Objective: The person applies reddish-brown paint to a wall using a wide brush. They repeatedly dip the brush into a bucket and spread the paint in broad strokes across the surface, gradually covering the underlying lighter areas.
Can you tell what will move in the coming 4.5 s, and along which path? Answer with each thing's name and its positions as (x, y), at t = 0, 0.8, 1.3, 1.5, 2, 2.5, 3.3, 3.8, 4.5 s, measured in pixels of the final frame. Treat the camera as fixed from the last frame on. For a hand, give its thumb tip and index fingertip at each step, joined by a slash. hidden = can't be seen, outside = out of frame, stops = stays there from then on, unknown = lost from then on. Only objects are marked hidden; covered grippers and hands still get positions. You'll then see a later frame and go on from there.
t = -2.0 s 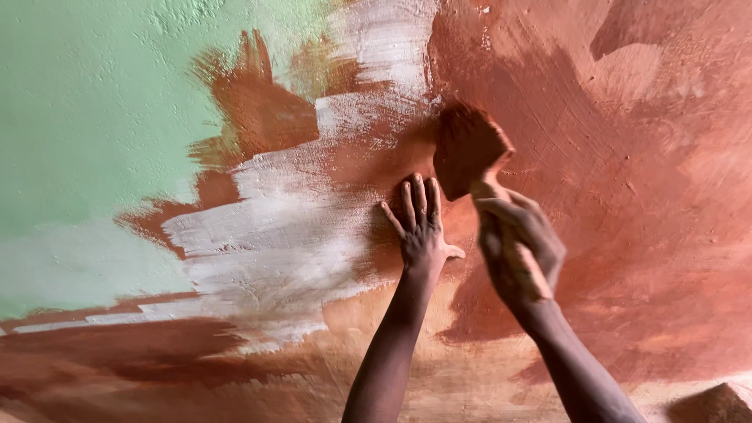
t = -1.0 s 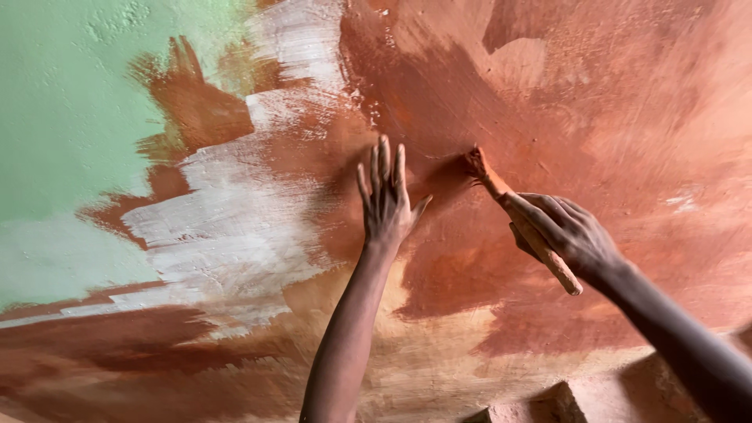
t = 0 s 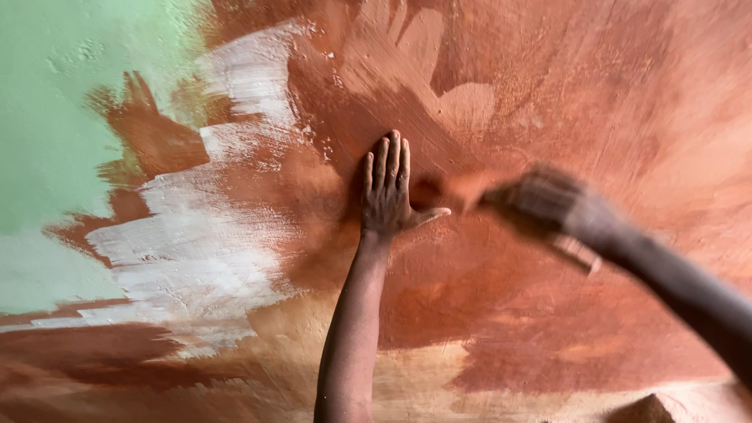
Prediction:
wide paintbrush with wooden handle: (505, 207) (555, 110) (527, 176) (545, 110) (522, 196) (532, 219) (544, 245) (539, 248) (537, 249)
left hand: (428, 195)/(402, 142) (448, 212)/(402, 142) (448, 213)/(402, 143) (449, 214)/(402, 143) (448, 215)/(400, 144) (448, 217)/(403, 145) (460, 234)/(429, 172) (465, 256)/(436, 185) (464, 253)/(435, 184)
right hand: (519, 189)/(503, 176) (550, 140)/(540, 111) (535, 180)/(514, 173) (553, 140)/(543, 108) (534, 205)/(500, 187) (545, 234)/(524, 218) (548, 248)/(531, 240) (555, 263)/(523, 251) (553, 258)/(528, 257)

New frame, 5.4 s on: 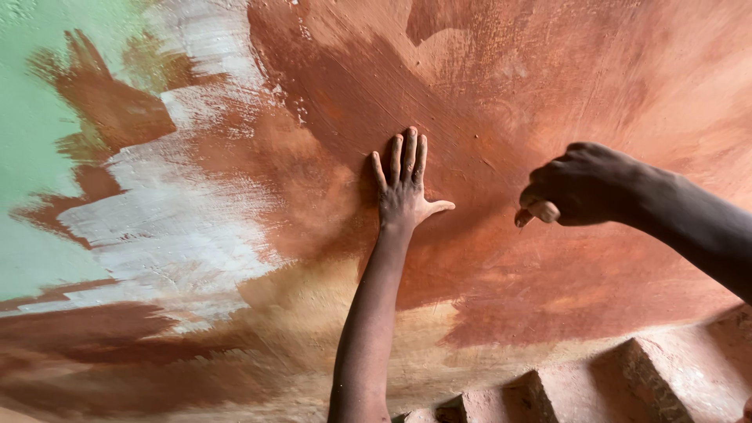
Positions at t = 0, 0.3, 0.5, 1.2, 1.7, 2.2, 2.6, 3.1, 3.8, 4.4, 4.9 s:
wide paintbrush with wooden handle: (535, 211) (492, 152) (528, 179) (514, 173) (490, 130) (563, 204) (485, 144) (552, 282) outside outside outside
left hand: (454, 210)/(420, 138) (454, 212)/(419, 138) (455, 212)/(422, 139) (454, 211)/(421, 139) (453, 211)/(422, 139) (438, 187)/(423, 132) (445, 203)/(426, 157) (465, 270)/(465, 230) outside/(699, 372) outside (730, 413)/(706, 361)
right hand: (545, 204)/(520, 208) (526, 171)/(471, 154) (560, 196)/(517, 183) (540, 190)/(499, 181) (511, 140)/(472, 132) (556, 200)/(555, 196) (512, 165)/(471, 152) (562, 305)/(564, 282) outside outside outside

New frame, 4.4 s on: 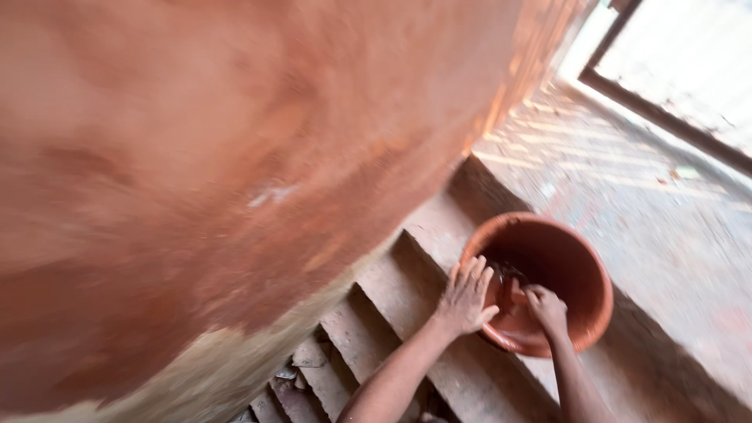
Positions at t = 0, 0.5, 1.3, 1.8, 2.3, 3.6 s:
wide paintbrush with wooden handle: (519, 294) (547, 301) (582, 325) outside hidden hidden
left hand: (494, 310)/(486, 266) (441, 301)/(421, 263) (326, 243)/(293, 191) outside unknown
right hand: (522, 283)/(521, 281) (527, 269)/(527, 269) (615, 183)/(601, 184) unknown

